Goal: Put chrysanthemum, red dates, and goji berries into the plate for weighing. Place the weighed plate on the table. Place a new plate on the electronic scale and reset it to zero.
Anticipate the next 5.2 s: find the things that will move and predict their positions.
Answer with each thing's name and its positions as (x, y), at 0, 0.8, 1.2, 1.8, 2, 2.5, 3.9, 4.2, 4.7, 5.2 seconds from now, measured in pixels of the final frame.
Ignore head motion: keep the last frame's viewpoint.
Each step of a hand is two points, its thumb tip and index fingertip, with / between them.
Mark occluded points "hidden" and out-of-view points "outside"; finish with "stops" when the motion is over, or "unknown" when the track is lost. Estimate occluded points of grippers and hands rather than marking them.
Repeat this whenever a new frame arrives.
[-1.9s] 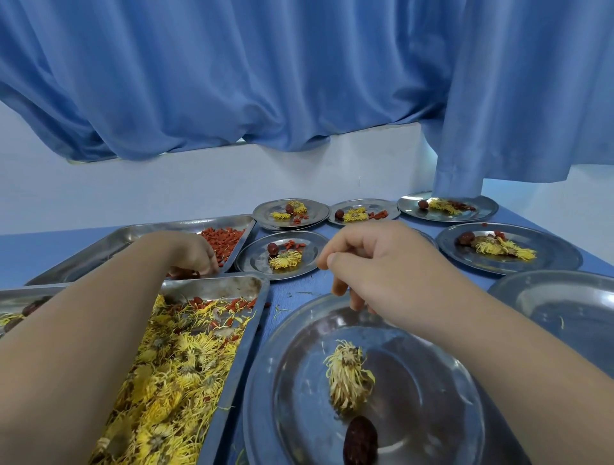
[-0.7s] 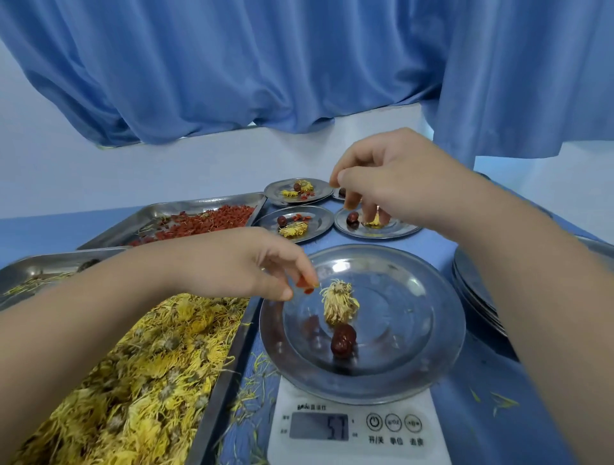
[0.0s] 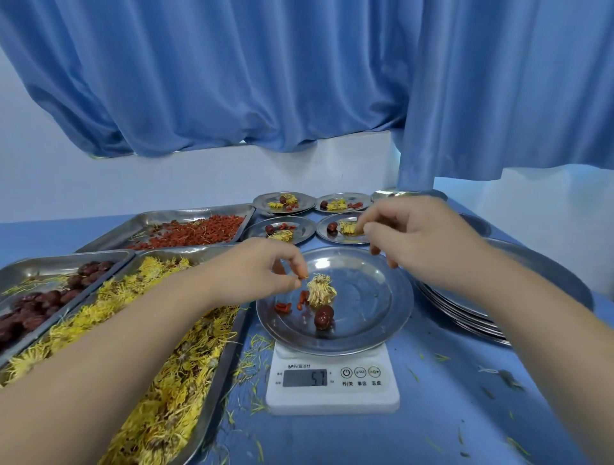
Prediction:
round steel plate: (335, 299) (335, 299) (335, 299) (334, 294) (331, 271) (287, 200) (269, 226) stops
pinch of goji berries: (293, 304) (293, 304) (293, 304) (292, 302) (289, 279) (256, 207) (245, 225) stops
left hand: (303, 282)/(310, 278) (295, 274)/(313, 258) (261, 258)/(275, 251) (218, 251)/(232, 244) (210, 249)/(223, 243) (184, 248)/(200, 240) (184, 248)/(199, 241) (213, 249)/(233, 244) (252, 262)/(275, 263) (258, 267)/(279, 270)
right hand: (366, 225)/(355, 234) (387, 296)/(366, 293) (389, 294)/(404, 299) (398, 301)/(402, 296) (393, 276)/(399, 273) (328, 209)/(327, 201) (282, 234)/(288, 232) (286, 229)/(288, 231) (439, 280)/(434, 276) (464, 314)/(463, 299)

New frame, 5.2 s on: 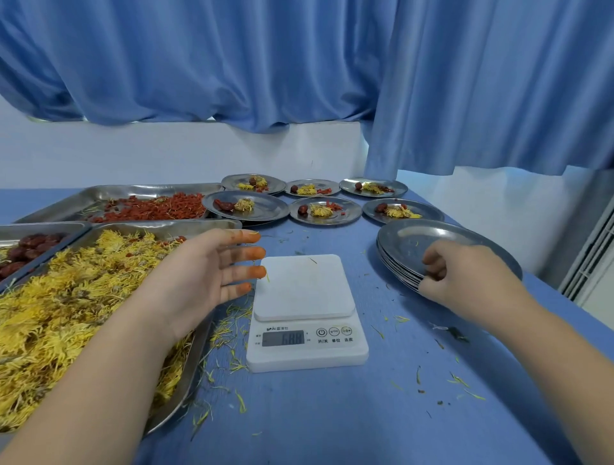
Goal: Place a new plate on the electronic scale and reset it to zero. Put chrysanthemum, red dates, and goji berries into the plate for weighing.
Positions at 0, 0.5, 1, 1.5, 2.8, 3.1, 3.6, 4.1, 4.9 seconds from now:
round steel plate: (447, 251) (452, 247) (332, 253) (315, 267) (308, 268) stops
left hand: (240, 233)/(260, 237) (237, 234)/(256, 238) (185, 222)/(195, 215) (194, 221)/(205, 217) (202, 223)/(211, 218) (211, 222)/(217, 221) (213, 227)/(224, 220) (120, 244)/(135, 246) (163, 263)/(170, 249)
right hand: (423, 281)/(422, 269) (447, 267)/(434, 266) (368, 288)/(360, 296) (359, 303)/(348, 306) (336, 353)/(351, 338) (361, 320)/(353, 336) (320, 280)/(314, 295) (304, 319)/(297, 337) (295, 336)/(288, 352)

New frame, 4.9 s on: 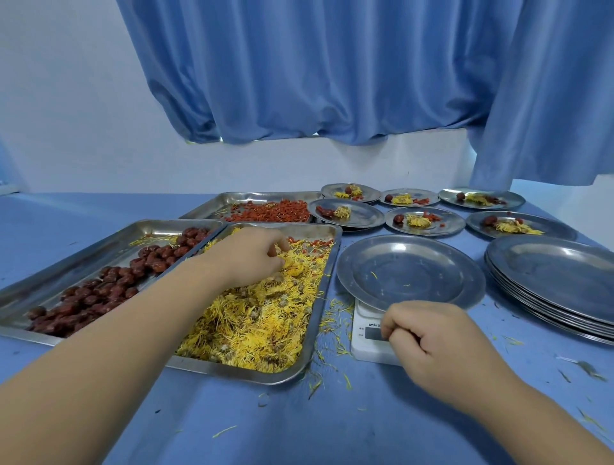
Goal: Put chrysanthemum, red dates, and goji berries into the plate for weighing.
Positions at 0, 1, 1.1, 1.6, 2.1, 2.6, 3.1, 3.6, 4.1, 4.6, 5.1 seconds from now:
yellow chrysanthemum flowers: (280, 257) (319, 241) (350, 244) (417, 268) (406, 269) stops
red date: hidden hidden hidden hidden hidden hidden hidden hidden (158, 265) (162, 259) (297, 233)
left hand: (285, 257)/(289, 246) (315, 227)/(327, 224) (345, 231)/(358, 228) (413, 242)/(413, 256) (395, 250)/(402, 250) (400, 261)/(399, 250) (346, 244)/(356, 245) (230, 231)/(237, 231) (139, 269)/(163, 258) (157, 265)/(162, 263) (300, 237)/(305, 232)
right hand: (401, 332)/(394, 345) (428, 310)/(417, 323) (436, 306)/(423, 318) (442, 305)/(429, 315) (439, 304)/(425, 314) (436, 305)/(421, 316) (413, 319)/(398, 329) (316, 297)/(298, 291) (297, 297)/(289, 295) (299, 296)/(290, 299) (352, 262)/(336, 259)

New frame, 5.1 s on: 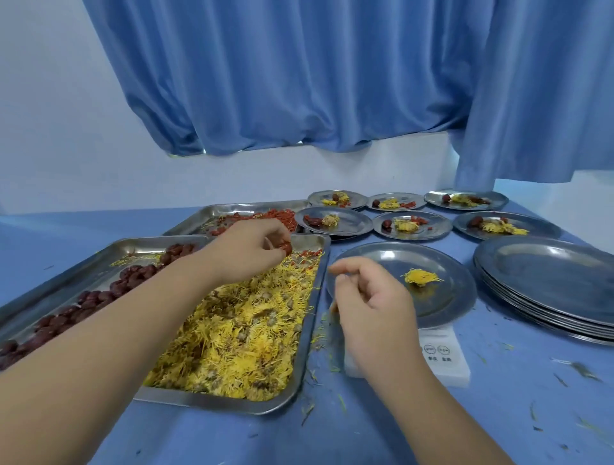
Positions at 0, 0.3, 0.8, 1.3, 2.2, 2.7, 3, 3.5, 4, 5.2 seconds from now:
red date: (284, 247) (377, 254) (389, 291) stops
pinch of goji berries: hidden hidden hidden hidden hidden hidden (261, 221) (263, 221) (267, 216) (388, 272)
left hand: (287, 251)/(292, 246) (381, 255)/(382, 254) (353, 229)/(349, 238) (255, 217)/(260, 214) (257, 237)/(254, 237) (258, 226)/(262, 226) (265, 222)/(267, 219) (261, 224)/(263, 219) (270, 216)/(269, 212) (394, 248)/(403, 235)
right hand: (340, 277)/(323, 275) (441, 252)/(433, 235) (421, 247)/(412, 233) (364, 218)/(358, 223) (373, 213)/(370, 224) (374, 211)/(370, 222) (376, 207)/(373, 218) (377, 211)/(374, 221) (380, 212)/(377, 222) (420, 177)/(416, 186)

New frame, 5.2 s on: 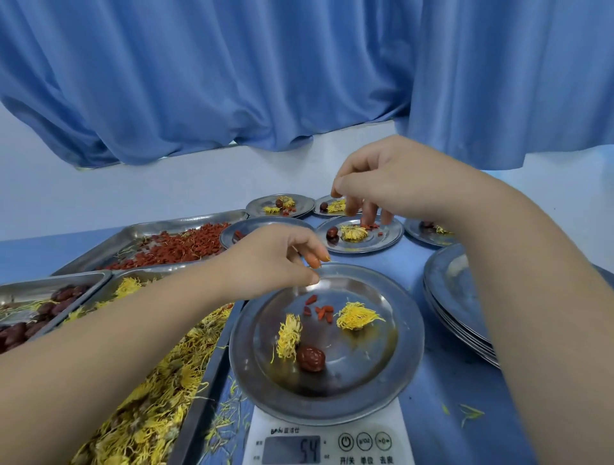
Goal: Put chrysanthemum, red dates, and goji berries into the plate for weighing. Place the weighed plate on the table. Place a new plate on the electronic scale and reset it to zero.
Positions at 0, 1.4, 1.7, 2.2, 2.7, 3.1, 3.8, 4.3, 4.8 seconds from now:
round steel plate: (327, 340) (327, 340) (328, 333) (330, 265) (337, 166) (342, 188) (335, 198) (329, 198) (335, 199)
yellow chrysanthemum flowers: (323, 326) (323, 326) (323, 327) (328, 260) (333, 169) (338, 190) (334, 198) (329, 199) (334, 200)
red date: (311, 359) (311, 359) (311, 358) (312, 283) (317, 178) (325, 194) (323, 199) (317, 201) (322, 203)
pinch of goji berries: (319, 310) (319, 310) (316, 310) (323, 248) (336, 166) (342, 188) (337, 198) (332, 197) (336, 199)
left hand: (321, 280)/(330, 262) (233, 255)/(251, 255) (233, 257)/(255, 256) (169, 190)/(187, 188) (173, 212)/(207, 206) (169, 217)/(204, 210) (151, 221)/(205, 211) (175, 216)/(213, 211) (225, 222)/(250, 228)
right hand: (338, 185)/(334, 198) (404, 347)/(416, 356) (403, 358)/(403, 352) (398, 286)/(403, 275) (362, 180)/(358, 170) (354, 196)/(356, 185) (342, 203)/(340, 201) (341, 197)/(344, 192) (359, 209)/(352, 208)

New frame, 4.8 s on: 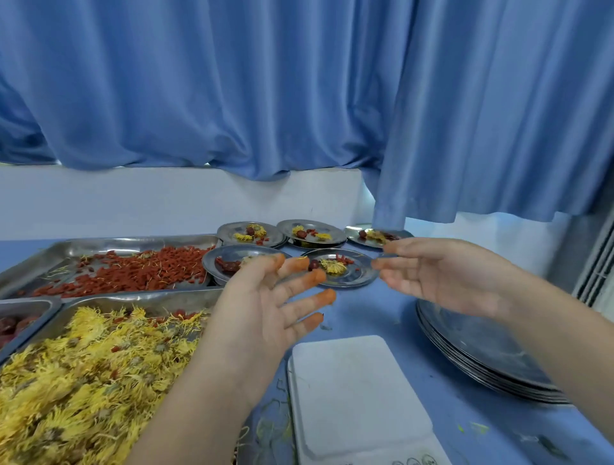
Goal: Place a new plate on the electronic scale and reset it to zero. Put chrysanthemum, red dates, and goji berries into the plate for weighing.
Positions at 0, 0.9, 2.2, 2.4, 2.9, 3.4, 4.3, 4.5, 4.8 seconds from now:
round steel plate: (494, 336) (494, 336) (374, 374) (373, 376) (385, 393) stops
left hand: (281, 256)/(309, 264) (325, 278)/(351, 286) (210, 337)/(229, 328) (213, 338)/(231, 327) (214, 341)/(234, 331) (223, 341)/(241, 335) (220, 330)/(242, 317) (125, 333)/(159, 315) (112, 355)/(130, 359)
right hand: (394, 253)/(378, 250) (487, 374)/(467, 335) (409, 416)/(405, 424) (402, 447)/(401, 436) outside outside (423, 400)/(432, 371) (403, 456)/(392, 423) outside

